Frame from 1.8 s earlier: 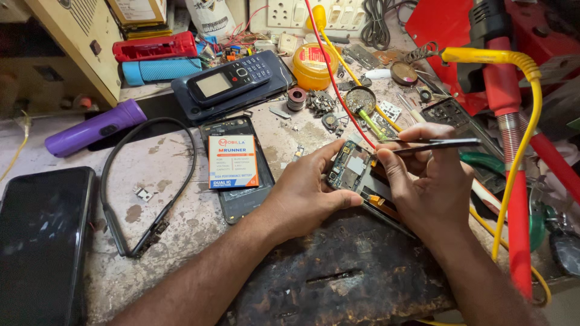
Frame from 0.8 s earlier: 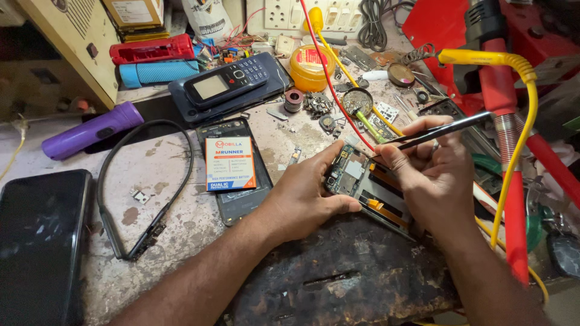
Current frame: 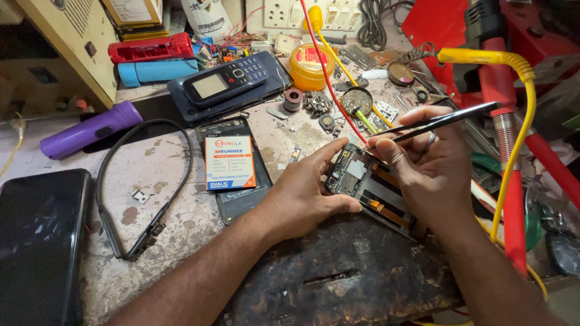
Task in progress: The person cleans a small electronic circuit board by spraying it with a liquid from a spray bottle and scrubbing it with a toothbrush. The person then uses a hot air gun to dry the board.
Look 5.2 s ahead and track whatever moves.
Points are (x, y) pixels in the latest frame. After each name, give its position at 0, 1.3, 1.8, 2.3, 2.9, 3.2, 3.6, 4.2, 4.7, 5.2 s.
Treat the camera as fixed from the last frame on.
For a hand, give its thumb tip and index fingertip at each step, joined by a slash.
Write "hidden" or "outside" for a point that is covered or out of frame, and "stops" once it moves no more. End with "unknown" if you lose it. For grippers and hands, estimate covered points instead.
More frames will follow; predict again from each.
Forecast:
small green circuit board: (350, 172) (351, 173) (351, 175) (352, 175) (354, 174) (349, 174) (345, 170) (315, 142) (293, 132) (310, 139)
opened phone chassis with orange strips: (380, 195) (386, 194) (388, 196) (389, 196) (386, 196) (383, 196) (383, 194) (380, 192) (359, 226) (386, 173)
black tweezers: (437, 122) (430, 100) (415, 108) (417, 109) (398, 113) (400, 159) (396, 191) (394, 193) (371, 234) (398, 181)
left hand: (359, 210)/(344, 138) (361, 210)/(350, 139) (362, 210)/(363, 139) (361, 212)/(359, 146) (362, 210)/(370, 140) (358, 211)/(355, 146) (358, 194)/(347, 139) (309, 127)/(302, 111) (286, 119)/(282, 109) (306, 138)/(306, 110)
right hand: (381, 143)/(404, 121) (386, 131)/(396, 110) (390, 126)/(389, 113) (387, 130)/(391, 115) (390, 138)/(383, 136) (393, 181)/(399, 150) (381, 229)/(387, 169) (376, 226)/(399, 174) (359, 255)/(378, 200) (385, 199)/(413, 167)

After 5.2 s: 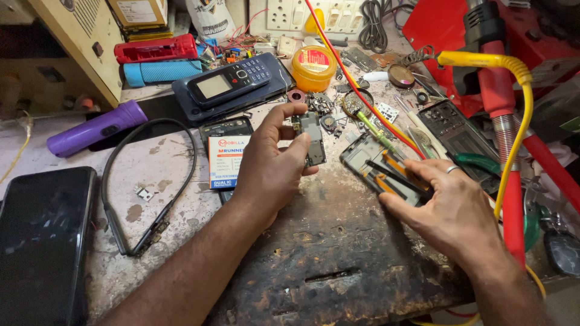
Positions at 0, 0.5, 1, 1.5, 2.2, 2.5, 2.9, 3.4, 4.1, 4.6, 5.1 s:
small green circuit board: (310, 139) (336, 164) (336, 166) (353, 152) (354, 161) (356, 167) (338, 174) (340, 173) (346, 181) (340, 175) (286, 127)
opened phone chassis with orange strips: (384, 171) (373, 145) stops
black tweezers: (396, 178) (378, 174) (363, 196) stops
left hand: (307, 137)/(306, 110) (328, 159)/(336, 140) (327, 158)/(332, 144) (335, 151)/(327, 145) (339, 159)/(337, 162) (326, 136)/(336, 168) (344, 172)/(337, 151) (345, 183)/(351, 169) (350, 191)/(349, 163) (335, 184)/(339, 166) (282, 119)/(285, 113)
right hand: (384, 198)/(412, 167) (371, 190)/(377, 162) (356, 199)/(369, 170) (375, 171)/(374, 160) (385, 171)/(377, 164) (379, 173)/(375, 164) (382, 173)/(382, 159) (355, 188)/(366, 179) (352, 204)/(363, 188) (352, 181)/(369, 172) (329, 159)/(337, 147)

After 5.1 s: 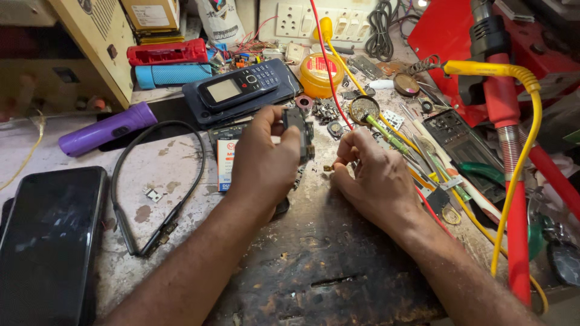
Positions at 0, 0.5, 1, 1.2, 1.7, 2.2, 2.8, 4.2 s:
small green circuit board: (298, 133) (298, 130) (321, 151) (327, 151) (348, 161) (338, 170) (337, 176) (350, 170)
left hand: (295, 125)/(298, 119) (300, 127)/(292, 118) (325, 151)/(316, 122) (331, 160)/(324, 132) (328, 185)/(357, 163) (337, 167)/(337, 154) (341, 175)/(349, 165) (344, 197)/(339, 151)
right hand: (338, 166)/(347, 154) (332, 145)/(335, 140) (349, 163)/(355, 146) (356, 161)/(360, 140) (378, 151)/(376, 133) (369, 153)/(362, 135) (358, 162)/(360, 140) (356, 167)/(365, 149)

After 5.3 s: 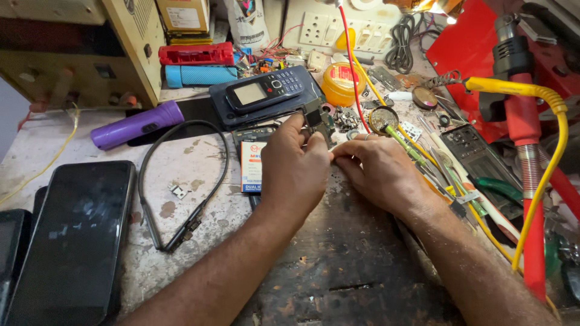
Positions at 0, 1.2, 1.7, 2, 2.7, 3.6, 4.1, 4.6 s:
small green circuit board: (317, 122) (321, 127) (323, 130) (326, 137) (341, 167) (341, 157) stops
left hand: (319, 133)/(324, 131) (323, 138)/(319, 108) (323, 140)/(317, 111) (324, 144)/(307, 93) (349, 154)/(352, 166) (348, 155)/(349, 163) (348, 154)/(344, 160) (348, 157)/(343, 163)
right hand: (338, 162)/(333, 154) (367, 167)/(360, 152) (366, 166)/(359, 151) (367, 160)/(369, 153) (366, 166)/(376, 147) (362, 171)/(371, 150) (357, 171)/(353, 157) (358, 167)/(352, 158)

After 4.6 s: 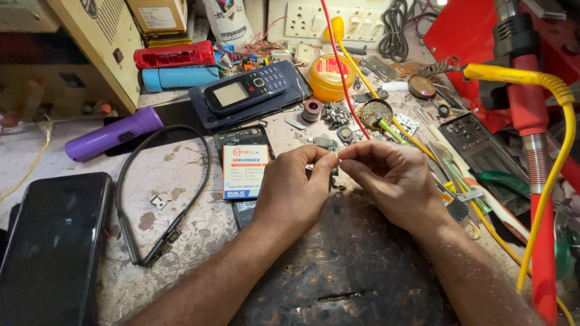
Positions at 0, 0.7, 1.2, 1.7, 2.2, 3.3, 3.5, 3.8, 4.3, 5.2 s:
small green circuit board: (327, 159) (299, 128) (305, 129) (293, 124) (297, 124) (304, 123) (302, 122) (306, 126) (364, 188) (369, 195)
left hand: (334, 157)/(330, 163) (305, 132)/(312, 126) (297, 126)/(306, 115) (294, 123)/(300, 104) (295, 124)/(299, 102) (300, 125)/(301, 101) (298, 124)/(299, 103) (305, 133)/(302, 100) (354, 181)/(361, 161) (369, 208)/(365, 164)
right hand: (346, 166)/(340, 157) (338, 199)/(340, 189) (319, 148)/(328, 140) (338, 152)/(342, 137) (331, 195)/(341, 188) (345, 177)/(343, 161) (337, 172)/(335, 155) (342, 183)/(334, 169) (358, 226)/(386, 172) (394, 217)/(397, 180)

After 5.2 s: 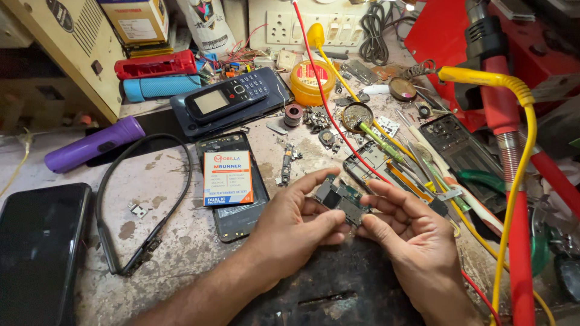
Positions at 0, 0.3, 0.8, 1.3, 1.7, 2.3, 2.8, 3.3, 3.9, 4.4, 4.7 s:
small green circuit board: (343, 201) (339, 201) (347, 201) (348, 201) (349, 204) (355, 209) (345, 220) (320, 194) (317, 187) (340, 179) (338, 165)
clear spray bottle with black nozzle: hidden hidden hidden hidden hidden hidden hidden hidden hidden (444, 259) (390, 208)
left hand: (341, 214)/(338, 170) (338, 219)/(334, 169) (340, 222)/(332, 175) (337, 217)/(335, 176) (343, 226)/(316, 149) (337, 201)/(344, 208) (350, 218)/(355, 216) (322, 196)/(324, 158) (326, 199)/(335, 170) outside/(356, 156) (398, 275)/(367, 164)
right hand: (367, 222)/(370, 185) (368, 220)/(379, 180) (366, 228)/(398, 178) (368, 224)/(397, 174) (368, 218)/(398, 165) (381, 212)/(376, 196) (375, 213)/(375, 193) (484, 203)/(518, 174) (451, 167)/(488, 129) (500, 251)/(555, 193) (435, 205)/(451, 147)

